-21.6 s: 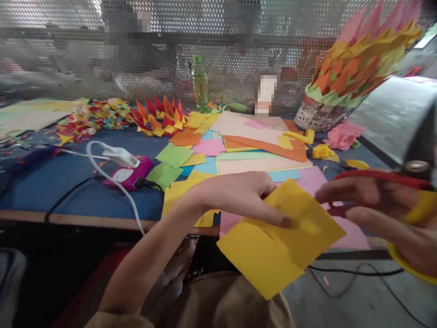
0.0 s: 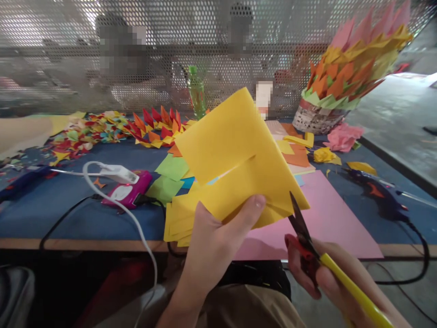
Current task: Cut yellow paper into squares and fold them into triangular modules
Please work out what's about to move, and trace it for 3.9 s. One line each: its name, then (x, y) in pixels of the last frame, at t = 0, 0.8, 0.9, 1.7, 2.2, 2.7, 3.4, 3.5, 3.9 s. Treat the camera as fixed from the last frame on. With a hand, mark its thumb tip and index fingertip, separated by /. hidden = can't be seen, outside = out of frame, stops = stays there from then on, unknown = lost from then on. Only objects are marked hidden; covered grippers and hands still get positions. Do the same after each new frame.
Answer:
folded yellow paper sheets: (239, 162) (245, 160) (245, 161) (246, 161) (246, 161) (245, 163) (254, 169) (256, 170) (258, 172)
scissors with yellow and red handles: hidden (313, 250) (313, 251) (313, 252) (313, 252) (311, 251) (310, 245) (311, 243) (309, 242)
left hand: (266, 191)/(264, 188) (272, 194)/(269, 192) (271, 194)/(269, 192) (271, 194)/(269, 194) (272, 195)/(267, 193) (270, 194)/(263, 191) (272, 199)/(265, 190) (275, 200)/(270, 193) (279, 203)/(275, 195)

